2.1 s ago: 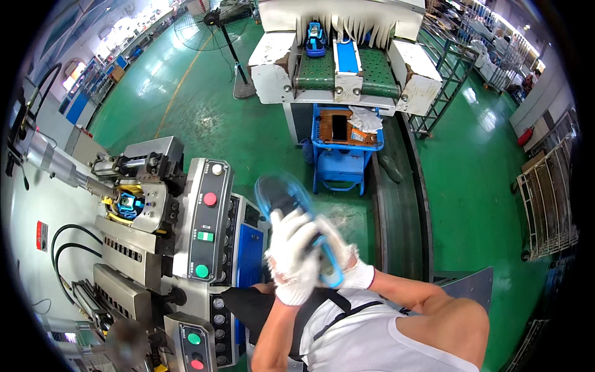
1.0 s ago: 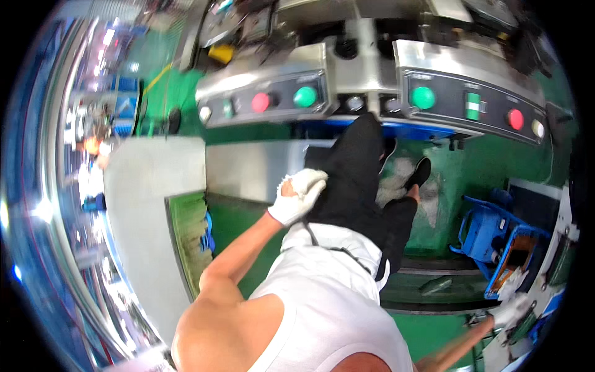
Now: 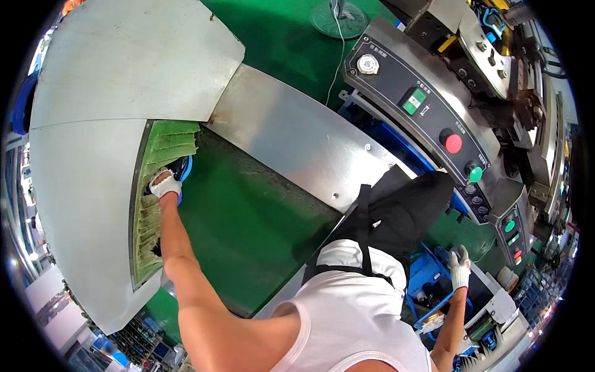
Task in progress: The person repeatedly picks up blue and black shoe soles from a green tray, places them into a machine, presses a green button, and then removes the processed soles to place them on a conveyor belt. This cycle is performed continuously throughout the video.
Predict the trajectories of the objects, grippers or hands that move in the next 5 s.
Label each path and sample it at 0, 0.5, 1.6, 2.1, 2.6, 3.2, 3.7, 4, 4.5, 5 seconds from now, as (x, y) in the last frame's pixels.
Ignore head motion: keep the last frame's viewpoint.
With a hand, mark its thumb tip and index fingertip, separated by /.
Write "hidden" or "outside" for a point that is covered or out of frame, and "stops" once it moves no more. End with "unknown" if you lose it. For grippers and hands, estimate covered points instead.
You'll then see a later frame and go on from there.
blue and black sneaker: (180, 175) (289, 194) (469, 249) (530, 111) (475, 39) (497, 35) stops
blue and black sneaker: (491, 20) (491, 20) (473, 16) (332, 85) (284, 134) (303, 149) (392, 208) (467, 287) (483, 340) hidden
left hand: (176, 182)/(169, 181) (287, 203)/(272, 186) (488, 14)/outside (309, 104)/(298, 69) (279, 164)/(269, 143) (295, 164)/(285, 137) (393, 172)/(391, 163) (472, 277)/(475, 276) (438, 308)/(452, 308) (406, 229)/(412, 218)
right hand: (453, 253)/(461, 247) (413, 234)/(422, 214) (459, 283)/(471, 255) (529, 143)/(526, 131) (472, 26)/(478, 29) (451, 142)/(484, 107) (397, 249)/(430, 199) (422, 282)/(455, 271) (482, 334)/(474, 338) (482, 318)/(476, 323)

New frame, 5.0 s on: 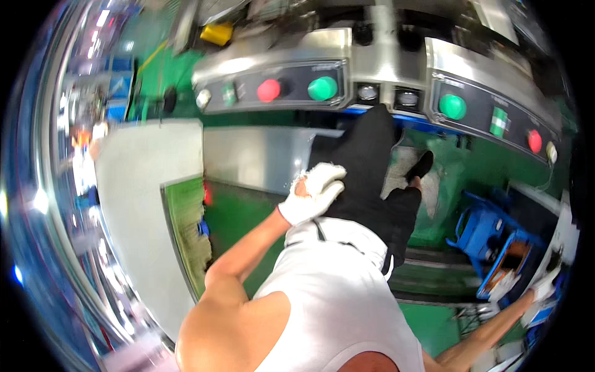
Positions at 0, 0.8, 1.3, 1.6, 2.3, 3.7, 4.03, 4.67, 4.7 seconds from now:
blue and black sneaker: (203, 228) (203, 228) (207, 230) (229, 225) (229, 194) (487, 211) hidden outside outside
blue and black sneaker: hidden hidden hidden hidden hidden outside (426, 143) (358, 164) (359, 165)
left hand: (336, 188)/(338, 175) (202, 228)/(199, 230) (205, 225)/(196, 225) (226, 223)/(218, 223) (239, 188)/(237, 186) unknown
right hand: (554, 256)/(552, 266) (441, 159)/(451, 134) (443, 215)/(463, 204) (421, 216)/(439, 202) (271, 212)/(270, 178) (450, 242)/(469, 231) (536, 142)/(534, 135) outside/(484, 2) outside

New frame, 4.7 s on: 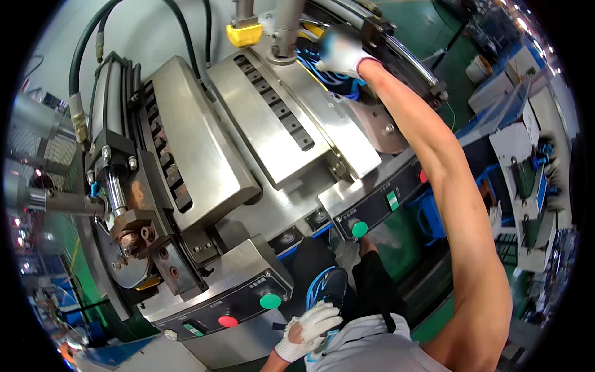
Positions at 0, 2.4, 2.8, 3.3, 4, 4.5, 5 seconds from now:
blue and black sneaker: (335, 74) hidden hidden hidden hidden hidden (344, 31)
blue and black sneaker: (325, 299) hidden (552, 194) stops
left hand: (323, 334)/(339, 317) (315, 320)/(308, 313) outside/(253, 370) outside outside outside (264, 366)/(256, 362)

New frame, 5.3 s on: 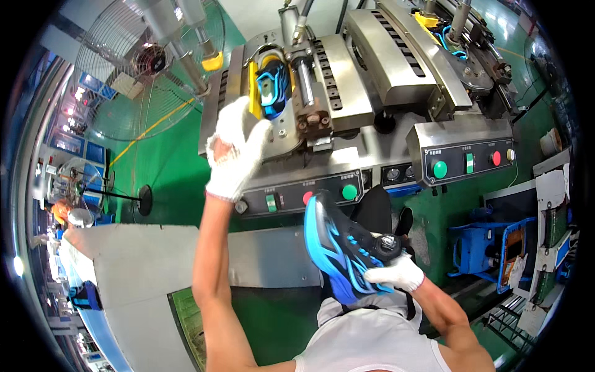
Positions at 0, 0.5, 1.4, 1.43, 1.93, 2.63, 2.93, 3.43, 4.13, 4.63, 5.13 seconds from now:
blue and black sneaker: (271, 88) (264, 91) (250, 267) (251, 267) (251, 268) (273, 269) (380, 257) (547, 247) hidden hidden hidden
blue and black sneaker: (349, 251) (405, 243) (269, 80) (276, 77) (280, 86) (300, 77) (300, 77) (300, 77) hidden hidden hidden
left hand: (268, 129)/(247, 104) (270, 76)/(244, 67) (258, 285)/(239, 278) (259, 285)/(241, 277) (259, 283)/(241, 277) (263, 262)/(262, 261) (380, 249)/(381, 245) (479, 303)/(507, 289) (373, 263)/(370, 251) (256, 337)/(245, 332) outside
right hand: (364, 278)/(358, 237) (408, 285)/(403, 265) (260, 70)/(264, 69) (267, 69)/(272, 68) (269, 81)/(277, 73) (332, 232)/(333, 192) (373, 304)/(394, 254) (539, 255)/(542, 259) (538, 219)/(540, 222) (439, 219)/(445, 202) (463, 182)/(461, 169)

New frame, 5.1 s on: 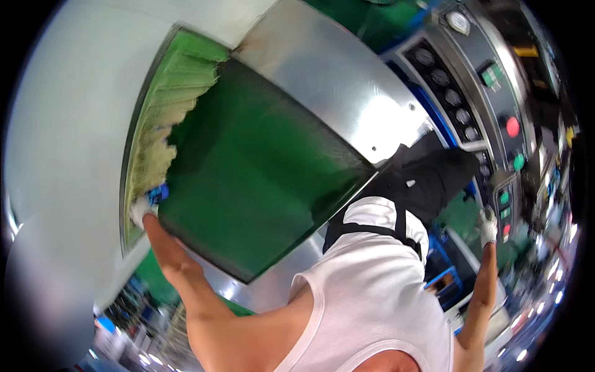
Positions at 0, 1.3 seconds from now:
blue and black sneaker: (156, 194) (242, 162)
left hand: (142, 191)/(140, 198) (218, 170)/(210, 167)
right hand: (481, 218)/(487, 210) (467, 196)/(475, 180)

